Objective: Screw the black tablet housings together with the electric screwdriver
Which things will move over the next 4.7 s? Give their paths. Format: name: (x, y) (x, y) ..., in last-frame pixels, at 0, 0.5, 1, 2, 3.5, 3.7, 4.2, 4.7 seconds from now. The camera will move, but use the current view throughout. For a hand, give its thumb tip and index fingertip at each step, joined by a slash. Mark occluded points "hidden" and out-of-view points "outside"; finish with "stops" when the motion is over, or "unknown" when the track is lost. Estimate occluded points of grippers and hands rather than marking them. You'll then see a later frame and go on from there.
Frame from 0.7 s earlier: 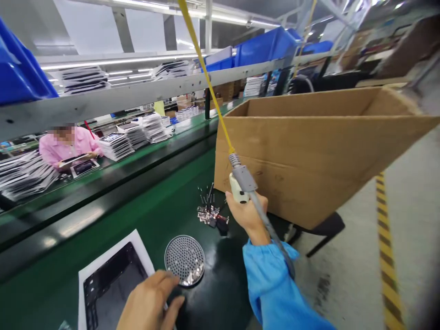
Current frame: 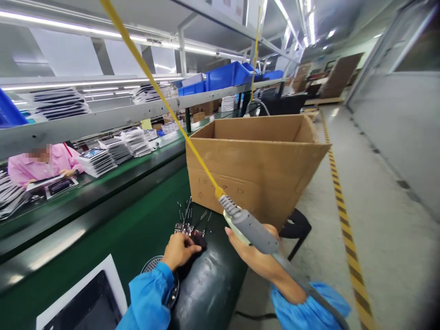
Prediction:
cream electric screwdriver: (237, 225) (231, 227) (228, 226) (245, 236) (123, 276) (128, 271) (159, 253) (145, 256)
small circuit board with flex cable: hidden (185, 237) (174, 225) hidden outside outside outside outside
left hand: (197, 243)/(192, 246) (183, 234)/(178, 230) (174, 215)/(174, 217) (210, 233)/(210, 233) outside outside outside outside
right hand: (229, 231)/(238, 239) (227, 235)/(221, 223) (229, 238)/(220, 225) (234, 240)/(228, 232) (96, 311)/(106, 292) (102, 300)/(113, 280) (136, 271)/(140, 257) (123, 276)/(127, 262)

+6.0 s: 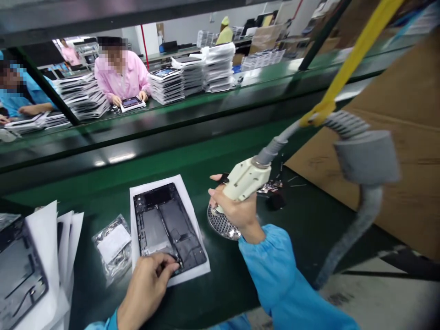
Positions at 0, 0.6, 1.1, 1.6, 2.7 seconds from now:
cream electric screwdriver: (243, 182) (256, 185) (188, 211) (182, 225) (302, 177)
left hand: (176, 261)/(175, 270) (169, 276)/(178, 270) (163, 248)/(179, 239) (165, 249)/(180, 238) (214, 249)/(223, 214)
right hand: (210, 189)/(215, 180) (213, 194)/(218, 182) (163, 221)/(160, 210) (160, 232)/(160, 222) (263, 177)/(265, 167)

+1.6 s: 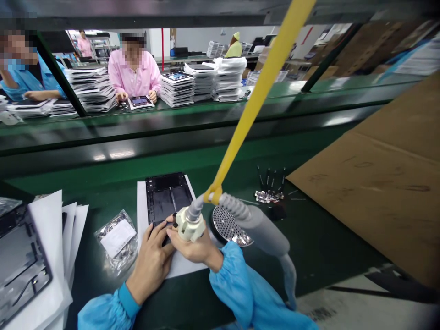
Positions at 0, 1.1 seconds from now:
cream electric screwdriver: (190, 225) (309, 191)
left hand: (168, 249)/(184, 239) (217, 253)/(229, 219)
right hand: (168, 231)/(168, 221) (272, 187)/(274, 177)

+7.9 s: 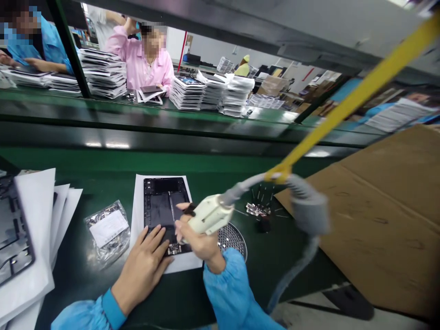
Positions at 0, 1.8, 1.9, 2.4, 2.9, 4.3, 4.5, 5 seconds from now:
cream electric screwdriver: (210, 216) (261, 204) (274, 204) (262, 206) (250, 204) (261, 208) stops
clear plastic parts bag with white label: (108, 231) (108, 231) (113, 221) (101, 219) hidden (93, 226) (99, 230) (112, 242)
left hand: (171, 255)/(171, 239) (116, 248)/(113, 238) (114, 243)/(112, 240) (96, 236)/(104, 236) unknown
right hand: (180, 220)/(181, 208) (229, 202)/(231, 195) (229, 200)/(233, 198) (222, 204)/(227, 214) (220, 203)/(220, 193) (222, 207)/(225, 204) (222, 208)/(226, 209) (221, 208)/(225, 218)

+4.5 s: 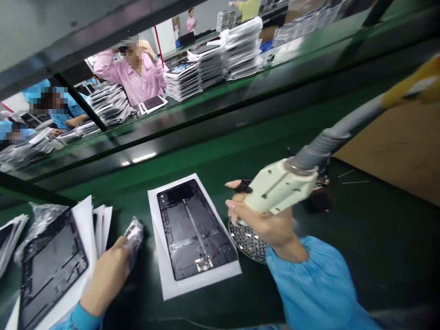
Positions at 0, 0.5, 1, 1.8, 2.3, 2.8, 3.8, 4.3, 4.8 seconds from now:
cream electric screwdriver: (276, 190) (276, 192) (276, 191) (274, 189) (251, 189) (201, 177) (159, 170) stops
clear plastic parts bag with white label: (133, 238) (145, 247) (144, 249) (153, 257) stops
tiny black component: hidden hidden hidden (129, 243) (157, 200) (163, 197) hidden hidden hidden
left hand: (121, 251)/(129, 251) (138, 256)/(141, 256) (139, 252)/(143, 262) (124, 238)/(127, 240) (156, 191)/(155, 196) (160, 194)/(161, 193) (162, 198)/(163, 201) (165, 198)/(164, 202) (166, 199)/(164, 201)
right hand: (229, 199)/(234, 199) (227, 199)/(235, 210) (227, 199)/(237, 215) (226, 201)/(238, 218) (212, 199)/(219, 197) (173, 189)/(179, 182) (144, 181)/(148, 174) stops

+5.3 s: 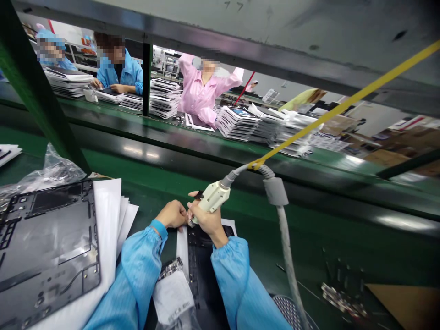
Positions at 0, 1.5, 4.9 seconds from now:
black tablet housing on white sheet: (204, 280) (204, 280) outside
left hand: (188, 221)/(184, 223) (187, 221)/(185, 223) outside

